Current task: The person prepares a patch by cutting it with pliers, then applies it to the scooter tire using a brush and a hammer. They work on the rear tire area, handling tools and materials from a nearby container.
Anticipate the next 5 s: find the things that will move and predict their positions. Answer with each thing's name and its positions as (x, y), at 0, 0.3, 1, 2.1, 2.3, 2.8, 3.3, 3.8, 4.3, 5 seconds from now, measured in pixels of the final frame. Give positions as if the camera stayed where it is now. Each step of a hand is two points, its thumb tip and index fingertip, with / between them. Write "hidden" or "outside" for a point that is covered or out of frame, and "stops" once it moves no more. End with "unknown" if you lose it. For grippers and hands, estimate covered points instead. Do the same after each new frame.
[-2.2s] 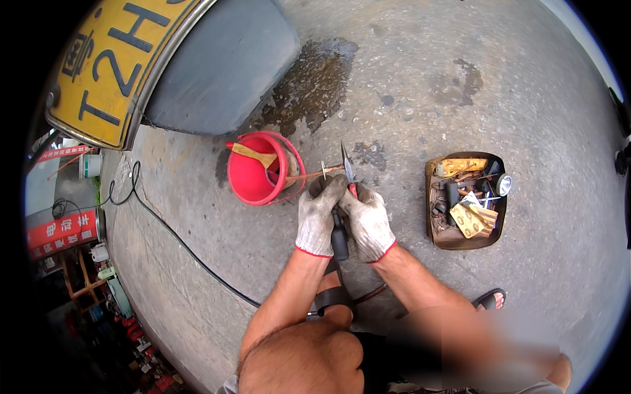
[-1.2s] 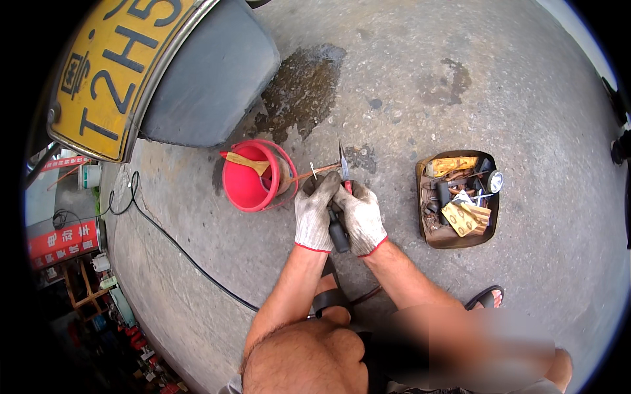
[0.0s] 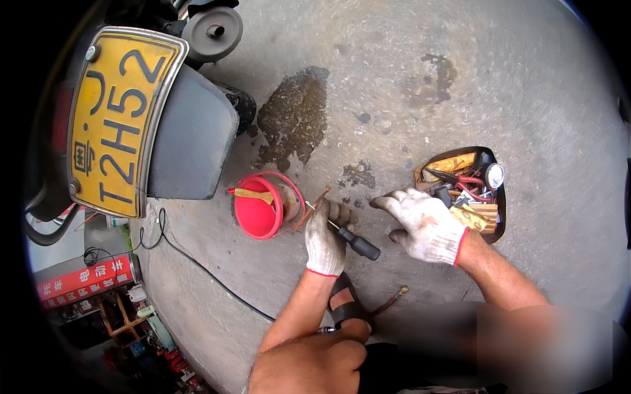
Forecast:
black-handled tire plug tool: (357, 242) (350, 260) (372, 212) (353, 215) (346, 216) (353, 212) stops
brown tire plug strip: (312, 209) (311, 209) (337, 170) (325, 179) (317, 180) (326, 178) (323, 180) (322, 181) (324, 182) (328, 180)
small red bucket: (266, 205) (266, 205) (259, 214) (255, 237) stops
scooter rear wheel with black tire: (243, 108) (243, 108) (243, 108) (239, 118) (229, 118) (237, 118) (240, 120) (236, 121) (243, 121) (246, 119)
left hand: (319, 198)/(327, 217) (317, 219)/(341, 214) (244, 233)/(245, 227) (226, 128)/(218, 121) (237, 138)/(231, 132) (227, 149)/(219, 137) (220, 134)/(211, 127) (228, 146)/(222, 135) (211, 136)/(201, 125) (203, 142)/(191, 129)
right hand: (395, 229)/(383, 205) (347, 264)/(336, 235) (371, 216)/(363, 203) (353, 220)/(344, 207) (347, 222)/(338, 208) (357, 215)/(346, 204) stops

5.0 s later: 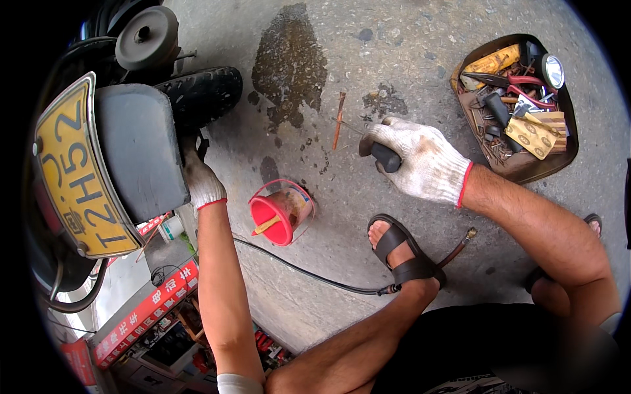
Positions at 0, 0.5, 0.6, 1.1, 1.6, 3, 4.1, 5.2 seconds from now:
black-handled tire plug tool: (383, 156) (379, 162) (378, 162) (381, 159) (380, 158) (383, 161) (385, 157) (303, 91)
brown tire plug strip: (338, 121) (333, 128) (333, 129) (336, 125) (335, 125) (338, 127) (339, 123) (252, 64)
scooter rear wheel with black tire: (200, 96) (199, 99) (198, 101) (198, 101) (198, 100) (195, 100) (197, 99) (131, 63)
left hand: (190, 138)/(175, 131) (200, 127)/(193, 121) (207, 125)/(202, 119) (174, 143)/(167, 132) (209, 124)/(203, 119) (227, 130)/(188, 111) (221, 114)/(215, 118) (241, 306)/(232, 292)
right hand: (390, 161)/(374, 148) (388, 167)/(370, 154) (388, 166)/(370, 153) (390, 163)/(372, 150) (390, 161)/(371, 150) (393, 166)/(374, 153) (392, 159)/(374, 150) (292, 102)/(286, 86)

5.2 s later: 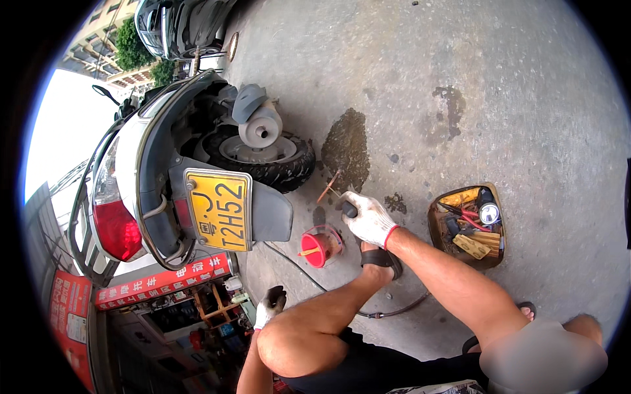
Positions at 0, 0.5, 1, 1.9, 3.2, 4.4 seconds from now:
black-handled tire plug tool: (349, 208) (367, 210) (339, 207) (321, 211) (321, 209) (311, 207)
brown tire plug strip: (328, 186) (337, 191) (312, 185) (300, 189) stops
scooter rear wheel with black tire: (259, 158) (258, 156) (271, 150) (270, 148) (267, 151) (258, 144)
left hand: (284, 297)/(281, 288) (268, 202)/(274, 189) (257, 191)/(266, 175) (277, 182)/(269, 170) (251, 190)/(263, 177) (260, 192)/(269, 181)
right hand: (343, 213)/(342, 202) (351, 210)/(357, 209) (321, 204)/(329, 205) (309, 209)/(315, 209) (309, 206)/(314, 206) (300, 203)/(305, 204)

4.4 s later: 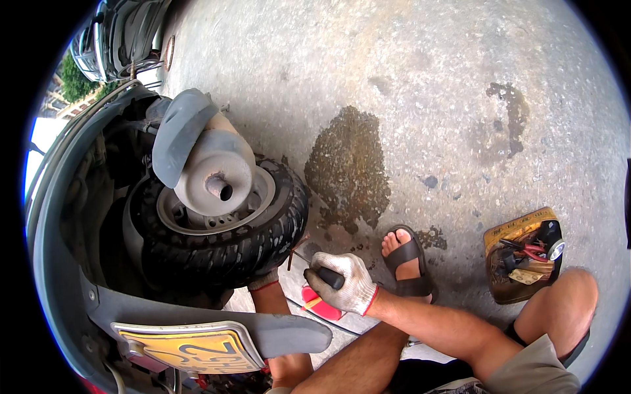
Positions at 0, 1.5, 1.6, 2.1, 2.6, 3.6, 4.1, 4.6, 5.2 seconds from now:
black-handled tire plug tool: (327, 277) (318, 261) (317, 261) (313, 261) (311, 263) (312, 270) (311, 271) (309, 258) (319, 261)
scooter rear wheel with black tire: (222, 222) (227, 221) (227, 220) (227, 219) (226, 217) (226, 220) (223, 224) (231, 232) (223, 241)
left hand: (234, 253)/(242, 229) (271, 229)/(263, 209) (272, 228)/(264, 209) (274, 233)/(266, 214) (274, 235)/(267, 216) (234, 238)/(242, 220) (239, 269)/(243, 246) (266, 260)/(252, 245) (268, 256)/(253, 248)
right hand: (309, 274)/(316, 274) (304, 250)/(305, 258) (303, 249)/(307, 257) (301, 247)/(308, 254) (302, 251)/(313, 258) (292, 265)/(298, 265) (299, 277)/(300, 266) (299, 269)/(294, 254) (307, 258)/(300, 253)

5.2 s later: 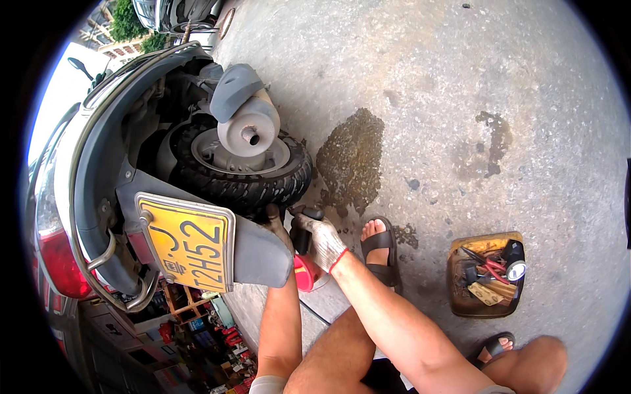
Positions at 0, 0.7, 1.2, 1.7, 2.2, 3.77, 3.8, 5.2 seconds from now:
black-handled tire plug tool: (306, 223) (311, 231) (312, 233) (312, 235) (311, 236) (385, 229) (390, 228) (468, 289)
scooter rear wheel with black tire: (243, 165) (241, 164) (242, 164) (242, 163) (243, 162) (300, 193) stops
left hand: (266, 207)/(257, 201) (270, 205)/(252, 202) (269, 207)/(259, 201) (268, 207)/(261, 200) (266, 210)/(261, 202) (300, 317)/(297, 308) (303, 311)/(300, 300) (297, 273)/(294, 264)
right hand: (297, 217)/(293, 213) (305, 220)/(302, 222) (307, 224)/(304, 224) (306, 227)/(303, 224) (305, 228)/(302, 224) (368, 217)/(368, 221) (370, 216)/(372, 219) (475, 294)/(473, 281)

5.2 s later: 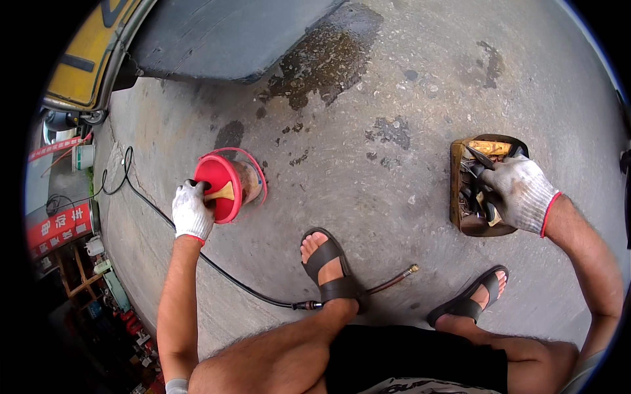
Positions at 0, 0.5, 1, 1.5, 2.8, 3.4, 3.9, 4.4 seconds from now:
black-handled tire plug tool: (485, 193) (498, 201) (496, 199) (488, 195) (491, 197) (491, 197) (504, 195) (504, 195)
wooden-handled paintbrush: (219, 194) (172, 182) (250, 68) (247, 99) (205, 202) (220, 213) stops
left hand: (208, 203)/(204, 187) (166, 208)/(162, 201) (233, 99)/(236, 92) (233, 133)/(232, 120) (190, 226)/(191, 217) (197, 196)/(195, 183) (262, 175)/(264, 157) (284, 171)/(288, 158)
right hand: (498, 195)/(491, 181) (503, 197)/(486, 177) (500, 202)/(493, 187) (490, 199)/(483, 184) (488, 189)/(478, 176) (486, 184)/(479, 170) (492, 170)/(487, 163) (514, 123)/(513, 123)

